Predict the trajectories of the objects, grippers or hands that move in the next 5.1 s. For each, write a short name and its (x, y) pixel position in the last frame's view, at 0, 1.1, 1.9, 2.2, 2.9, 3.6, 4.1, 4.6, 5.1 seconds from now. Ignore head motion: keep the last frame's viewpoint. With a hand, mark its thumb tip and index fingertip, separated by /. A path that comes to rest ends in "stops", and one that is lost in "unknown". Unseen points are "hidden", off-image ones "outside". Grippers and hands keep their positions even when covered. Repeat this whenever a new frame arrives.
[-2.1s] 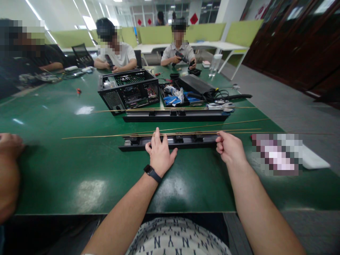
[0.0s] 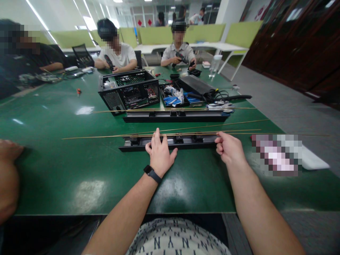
long thin brass rod: (222, 134) (214, 134) (207, 134) (205, 134) (196, 135) (192, 135) (189, 135) (183, 135) (179, 136)
right hand: (217, 132)/(219, 134) (215, 131)/(216, 134) (211, 131)/(211, 135) (217, 132)/(216, 134) (210, 130)/(211, 135) (215, 131)/(215, 134) stops

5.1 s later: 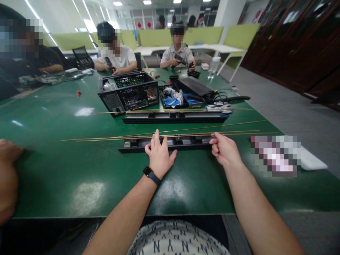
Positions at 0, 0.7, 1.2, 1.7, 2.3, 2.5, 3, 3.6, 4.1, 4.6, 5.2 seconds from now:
long thin brass rod: (178, 137) (174, 137) (169, 137) (165, 137) (160, 137) (160, 137) (157, 137) (153, 138) (148, 137) (144, 137) (142, 138)

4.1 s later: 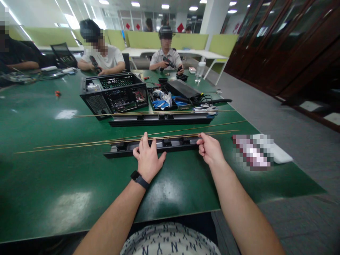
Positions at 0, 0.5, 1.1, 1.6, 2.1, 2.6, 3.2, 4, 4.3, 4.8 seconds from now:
long thin brass rod: (137, 140) (132, 140) (130, 141) (128, 140) (127, 140) (127, 141) (125, 141) stops
right hand: (201, 133)/(200, 136) (200, 132)/(199, 135) (200, 132)/(199, 136) (197, 133)/(197, 136) (196, 131)/(196, 136) (214, 128)/(214, 131) (233, 134)/(233, 138) (216, 131)/(215, 138) (206, 128)/(205, 136) (206, 132)/(204, 136)

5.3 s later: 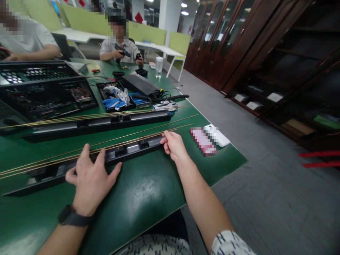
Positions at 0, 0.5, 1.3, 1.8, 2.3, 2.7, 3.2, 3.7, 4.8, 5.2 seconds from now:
long thin brass rod: (53, 162) (51, 164) (55, 161) (59, 160) (60, 160) (59, 160) (60, 161) (57, 161) stops
right hand: (165, 131)/(163, 134) (164, 130)/(163, 134) (165, 130)/(164, 133) (165, 129)/(165, 133) (164, 130)/(163, 133) (163, 130)/(163, 133) (163, 131)/(164, 134) (158, 131)/(158, 136) stops

